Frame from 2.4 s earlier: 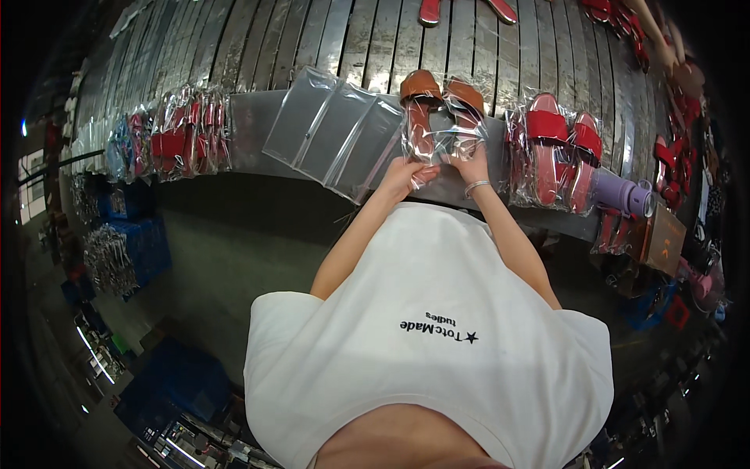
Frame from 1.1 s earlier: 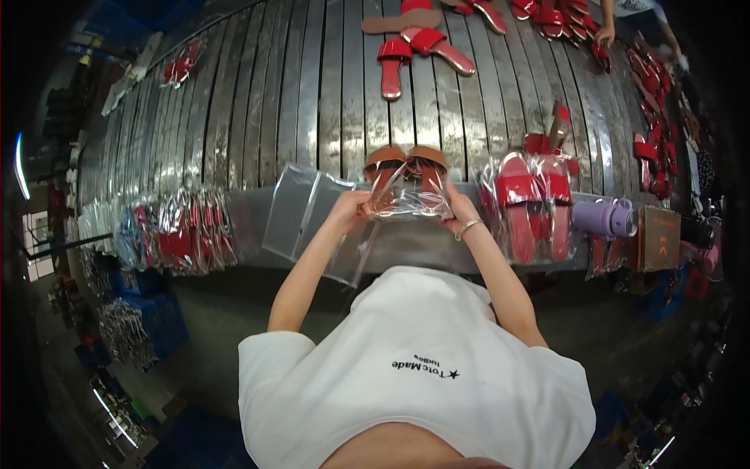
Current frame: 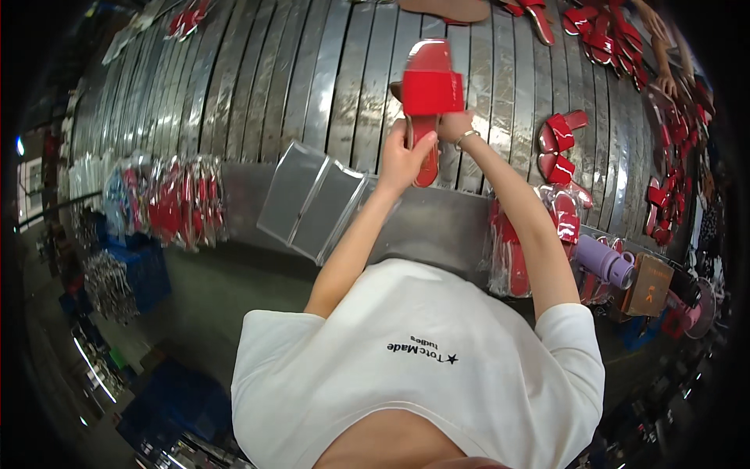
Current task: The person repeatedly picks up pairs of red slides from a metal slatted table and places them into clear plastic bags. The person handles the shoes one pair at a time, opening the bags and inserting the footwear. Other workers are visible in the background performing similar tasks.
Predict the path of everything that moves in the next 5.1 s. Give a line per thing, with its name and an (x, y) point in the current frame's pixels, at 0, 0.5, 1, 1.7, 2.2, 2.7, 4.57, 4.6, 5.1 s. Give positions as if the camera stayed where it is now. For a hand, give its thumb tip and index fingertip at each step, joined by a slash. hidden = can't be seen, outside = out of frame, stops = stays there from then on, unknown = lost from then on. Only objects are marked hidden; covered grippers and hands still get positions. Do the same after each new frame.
pair of red slides: (429, 103) (401, 196) (383, 250) (381, 178) (421, 179) (408, 170) (518, 253) (535, 252) (538, 245)
clear plastic bag: hidden (348, 238) (338, 231) (370, 204) (423, 197) (411, 194) (516, 250) (533, 248) (538, 234)
left hand: (429, 137)/(424, 125) (390, 216)/(388, 204) (326, 219)/(327, 213) (381, 243)/(379, 237) (423, 260)/(420, 226) (378, 231)/(387, 232) (468, 305)/(467, 277) (455, 296)/(448, 261) (373, 241)/(365, 218)
right hand: (424, 129)/(434, 109) (418, 225)/(430, 209) (403, 270)/(413, 242) (402, 217)/(415, 199) (427, 213)/(446, 198) (396, 238)/(405, 223) (535, 265)/(566, 251) (557, 271)/(582, 255) (585, 200)/(594, 209)

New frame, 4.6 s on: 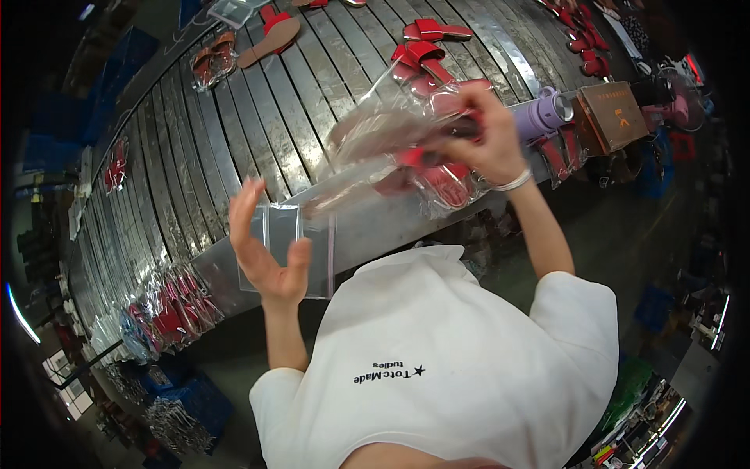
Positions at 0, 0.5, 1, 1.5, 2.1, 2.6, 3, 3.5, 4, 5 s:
pair of red slides: (393, 147) (443, 151) stops
pair of red slides: (424, 66) (424, 66) (421, 48) (296, 164) (293, 215) (302, 264) (248, 207) (305, 185) (309, 176) (312, 193)
clear plastic bag: (393, 147) (437, 142) stops
clear plastic bag: hidden hidden hidden hidden (264, 266) (265, 262) (232, 207) (309, 192) (320, 191) (316, 203)
left hand: (309, 224)/(268, 198) (327, 252)/(307, 237) (296, 183)/(283, 176) (282, 163)/(260, 143) (270, 241)/(272, 234) (250, 261)/(248, 259) (269, 246)/(254, 237) (345, 230)/(339, 214) (318, 230)/(327, 226) (290, 225)/(294, 227)
right hand: (424, 143)/(443, 112) (461, 83)/(486, 85) (440, 56)/(449, 45) (366, 139)/(357, 111) (312, 224)/(322, 214) (306, 255)/(317, 240) (273, 217)/(276, 209) (328, 196)/(341, 179) (340, 204)/(336, 191) (353, 194)/(356, 200)

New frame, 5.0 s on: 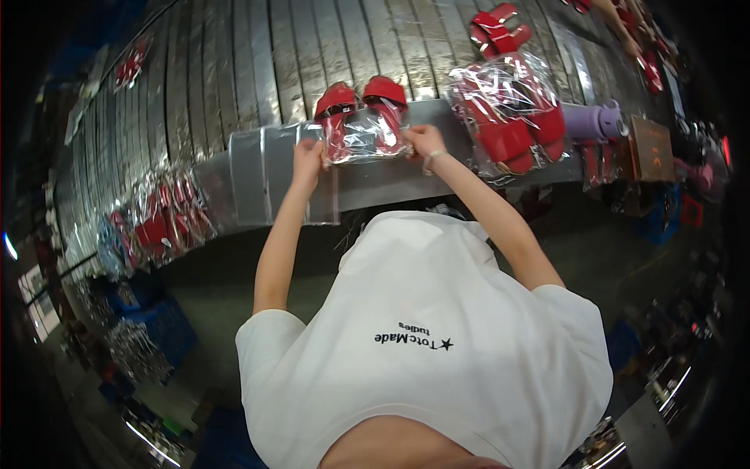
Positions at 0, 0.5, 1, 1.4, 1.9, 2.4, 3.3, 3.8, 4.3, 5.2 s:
pair of red slides: (362, 115) (530, 99) (536, 115) (528, 113) stops
pair of red slides: (499, 30) (499, 30) (499, 30) (496, 35) (411, 36) (422, 116) (363, 162) (282, 138) (355, 84) (376, 103)
clear plastic bag: (363, 127) (528, 99) (531, 115) stops
clear plastic bag: hidden hidden hidden hidden hidden (324, 171) (309, 168) (275, 132) (364, 100) (384, 128)
left hand: (325, 143)/(328, 145) (486, 145)/(470, 124) (501, 121)/(479, 101) (453, 100)/(420, 78) (392, 78)/(335, 59) (396, 109)/(370, 102) (296, 161)/(293, 157) (346, 168)/(335, 144) (384, 161)/(379, 138) (338, 189)/(345, 188)
right hand: (405, 129)/(406, 136) (566, 108)/(563, 102) (568, 106)/(588, 105) (478, 31)/(486, 25) (450, 43)/(431, 43) (426, 156)/(462, 135) (385, 170)/(404, 161) (328, 152)/(334, 138) (383, 108)/(393, 106) (500, 238)/(495, 232)

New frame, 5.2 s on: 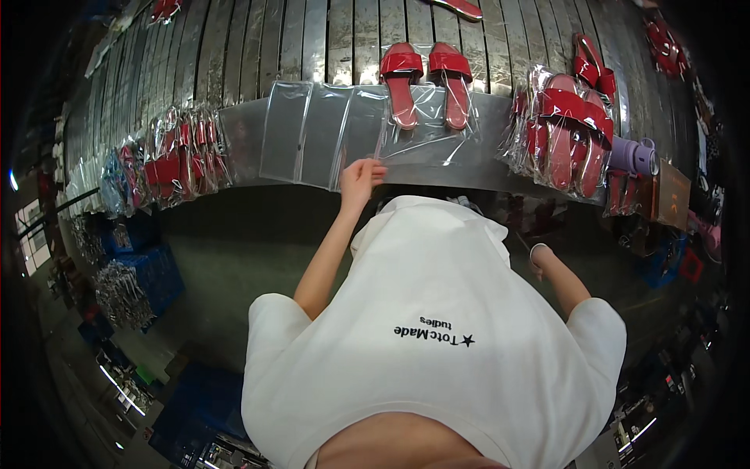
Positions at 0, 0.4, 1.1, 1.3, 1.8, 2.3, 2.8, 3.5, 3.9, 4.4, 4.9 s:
pair of red slides: (427, 82) (426, 83) (568, 112) (563, 149) (570, 160) (581, 140) stops
pair of red slides: (457, 7) (457, 7) (457, 7) (457, 7) outside (440, 75) (382, 102) (343, 128) (363, 80) (457, 53) (474, 35)
clear plastic bag: (429, 108) (428, 97) (563, 105) (560, 146) (566, 157) (580, 133) stops
clear plastic bag: hidden hidden hidden hidden hidden hidden (320, 133) (319, 125) (332, 65) (452, 32) (456, 48)
left hand: (371, 159)/(377, 159) (380, 118)/(380, 121) (415, 97)/(387, 60) (378, 147)/(368, 123) (419, 4)/outside (413, 94)/(392, 42) (354, 108)/(344, 112) (308, 122)/(305, 119) (349, 64)/(340, 51) (487, 163)/(508, 158) (436, 131)/(453, 117)
right hand: (514, 241)/(510, 234) (474, 124)/(472, 119) (617, 127)/(615, 125) (599, 143)/(600, 158) (616, 162)/(619, 165) (465, 106)/(452, 85) (413, 119)/(418, 112) (358, 141)/(374, 133) (387, 97)/(396, 94) (476, 84)/(474, 87) (500, 51)/(478, 61)

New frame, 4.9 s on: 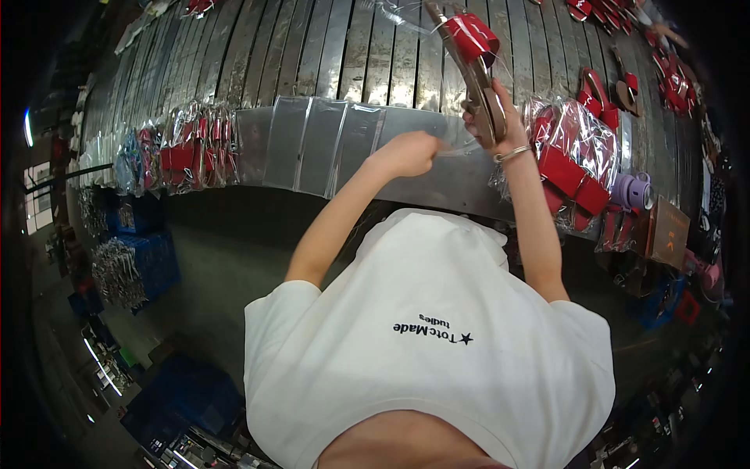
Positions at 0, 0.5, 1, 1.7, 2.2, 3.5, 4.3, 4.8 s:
pair of red slides: (472, 64) (427, 120) (425, 99) (417, 118) (608, 151) (576, 156) stops
pair of red slides: hidden hidden hidden (459, 2) (459, 2) (424, 90) (373, 169) (366, 82)
clear plastic bag: (451, 76) (430, 135) (426, 124) (416, 129) (607, 155) (574, 160) stops
clear plastic bag: hidden hidden hidden hidden hidden (349, 143) (334, 143) (348, 70)
left hand: (429, 154)/(448, 142) (431, 174)/(430, 155) (391, 160)/(400, 165) (373, 145)/(378, 144) (539, 161)/(541, 164) (369, 89)/(385, 78) (319, 137)/(317, 133) (352, 130)/(341, 105)
right hand: (493, 81)/(473, 89) (442, 141)/(456, 128) (401, 176)/(400, 168) (453, 151)/(453, 147) (609, 201)/(605, 202) (440, 121)/(438, 119) (391, 172)/(405, 164) (391, 105)/(396, 104)

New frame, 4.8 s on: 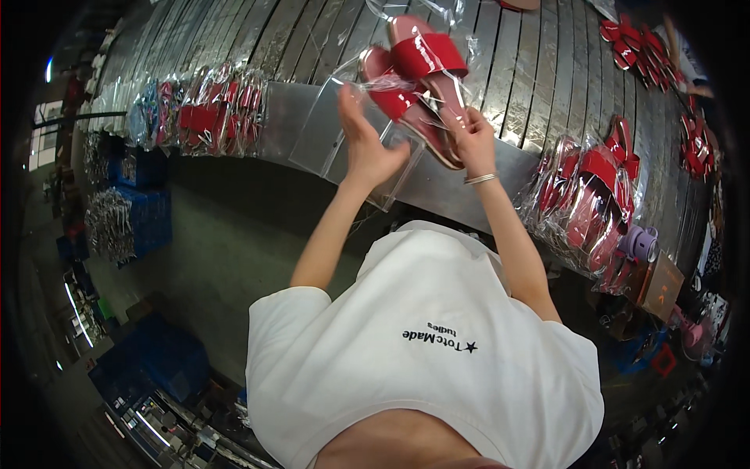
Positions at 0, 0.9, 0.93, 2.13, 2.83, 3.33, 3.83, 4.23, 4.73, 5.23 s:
pair of red slides: (416, 82) (465, 110) (465, 110) (462, 126) (592, 210) (596, 214) stops
pair of red slides: (621, 143) (621, 143) (621, 143) (621, 143) (621, 143) (619, 153) (622, 121) (558, 115) (468, 161) (436, 175)
clear plastic bag: (412, 68) (464, 132) (463, 133) (470, 134) (599, 206) (597, 208) stops
left hand: (400, 128)/(396, 100) (433, 161)/(438, 169) (429, 163)/(435, 172) (439, 113)/(422, 116) (576, 159)/(556, 135) (570, 191)/(547, 155) (490, 125)/(487, 124) (430, 72)/(501, 93) (442, 150)/(437, 148) (391, 143)/(390, 135)
right hand: (442, 112)/(445, 112) (462, 163)/(476, 150) (451, 170)/(462, 158) (478, 157)/(496, 151) (615, 219)/(625, 224) (643, 136)/(640, 153) (639, 128)/(633, 127) (612, 127)/(593, 92) (478, 190)/(499, 176) (451, 203)/(463, 181)

